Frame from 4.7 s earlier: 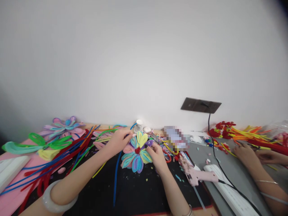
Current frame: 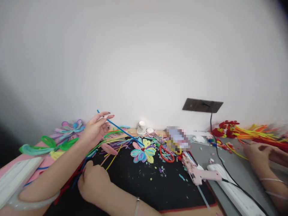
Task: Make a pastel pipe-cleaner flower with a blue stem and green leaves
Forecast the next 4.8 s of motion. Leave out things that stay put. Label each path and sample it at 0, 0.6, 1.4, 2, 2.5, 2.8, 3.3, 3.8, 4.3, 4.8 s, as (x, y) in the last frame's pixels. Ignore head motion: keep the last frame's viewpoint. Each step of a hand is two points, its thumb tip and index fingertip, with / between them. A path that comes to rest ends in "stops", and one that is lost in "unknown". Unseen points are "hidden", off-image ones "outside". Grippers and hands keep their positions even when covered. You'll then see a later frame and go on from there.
blue pipe cleaner: (120, 128) (136, 150) (144, 165) (143, 162) (147, 155) (148, 153) (148, 155) (151, 149) (151, 147) (149, 147)
left hand: (109, 119)/(108, 114) (131, 129)/(129, 130) (141, 146)/(143, 147) (145, 153)/(143, 160) (146, 155)/(144, 162) (147, 157)/(146, 163) (149, 160)/(150, 163) (145, 155)/(147, 148) (140, 152)/(145, 148) (138, 147)/(139, 146)
right hand: (86, 178)/(89, 170) (156, 149)/(154, 145) (156, 146)/(153, 150) (146, 155)/(147, 156) (149, 151)/(147, 149) (148, 153)/(146, 151) (154, 146)/(155, 150) (162, 143)/(161, 144) (161, 144)/(161, 145) (160, 145)/(161, 148)

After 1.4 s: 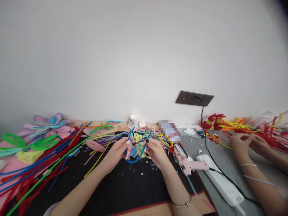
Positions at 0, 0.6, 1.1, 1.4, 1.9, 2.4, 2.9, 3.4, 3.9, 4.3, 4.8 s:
blue pipe cleaner: (134, 161) (134, 158) (138, 150) (139, 148) (140, 150) (142, 144) (143, 142) (140, 141) (139, 141) (145, 147) (147, 147)
left hand: (131, 141)/(133, 141) (136, 148)/(134, 155) (137, 151)/(135, 158) (138, 153)/(137, 158) (140, 155)/(141, 159) (135, 151)/(138, 143) (131, 148)/(136, 143) (128, 143)/(130, 141) (126, 140)/(126, 145) (133, 146)/(131, 153) (138, 153)/(137, 159)
right hand: (147, 141)/(145, 145) (137, 150)/(138, 152) (140, 146)/(138, 144) (139, 148)/(137, 146) (146, 141)/(147, 145) (154, 137)/(153, 139) (153, 139)/(153, 139) (153, 139)/(153, 142) (151, 138)/(152, 143) (141, 148)/(144, 145) (139, 149)/(144, 151)

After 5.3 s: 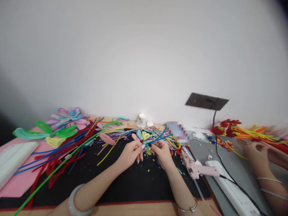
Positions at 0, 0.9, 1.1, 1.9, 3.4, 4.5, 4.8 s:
blue pipe cleaner: (152, 142) (151, 141) (151, 140) (144, 140) (154, 145) stops
left hand: (145, 146)/(142, 152) (146, 147)/(143, 152) (148, 149)/(146, 152) (142, 141)/(140, 146) (148, 150)/(144, 156) stops
right hand: (150, 144)/(151, 145) (148, 148)/(149, 151) (149, 147)/(150, 150) (154, 145)/(150, 143) (148, 145)/(150, 151) (151, 146)/(152, 147) (152, 146)/(153, 146)

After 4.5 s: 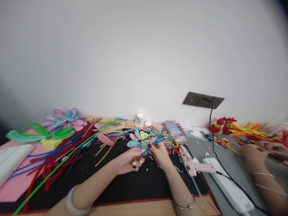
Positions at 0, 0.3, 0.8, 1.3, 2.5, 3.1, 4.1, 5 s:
blue pipe cleaner: (151, 145) (152, 145) (151, 144) (151, 144) (147, 144) (149, 142) (145, 146) (149, 145)

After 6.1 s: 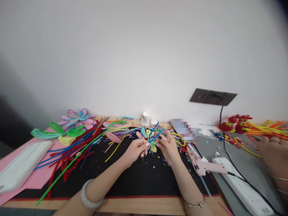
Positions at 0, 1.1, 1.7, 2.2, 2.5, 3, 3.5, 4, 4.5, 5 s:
blue pipe cleaner: (150, 140) (158, 144) (156, 142) (156, 142) (156, 142) (154, 142) (148, 139) (150, 143) (152, 144) (155, 143)
left hand: (150, 143)/(149, 149) (152, 149)/(149, 155) (152, 146)/(150, 152) (150, 146)/(149, 149) (152, 149)/(150, 154) (151, 148)/(152, 150) (146, 141)/(145, 149) (149, 144)/(147, 151) (151, 146)/(149, 151) (153, 149)/(151, 153)
right hand: (159, 138)/(162, 128) (154, 142)/(159, 146) (155, 143)/(153, 135) (153, 144)/(154, 147) (153, 143)/(156, 148) (152, 144)/(151, 143) (156, 139)/(157, 141) (160, 138)/(161, 135) (155, 142)/(155, 140) (152, 146)/(154, 146)

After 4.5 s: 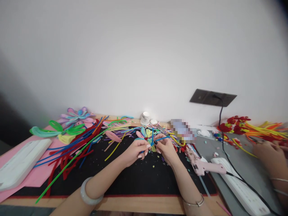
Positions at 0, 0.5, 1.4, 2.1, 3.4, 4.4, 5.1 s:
blue pipe cleaner: (152, 143) (155, 142) (154, 147) (156, 142) (155, 143) (154, 145) (149, 151)
left hand: (151, 146)/(149, 150) (153, 148)/(151, 153) (151, 151)/(149, 154) (152, 148)/(149, 153) (150, 150)/(145, 156) (154, 151)/(149, 154) (152, 147)/(151, 154)
right hand: (155, 142)/(154, 139) (152, 145)/(154, 146) (155, 147)/(153, 143) (152, 144)/(157, 149) (153, 144)/(157, 150) (152, 145)/(156, 152) (152, 146)/(154, 151)

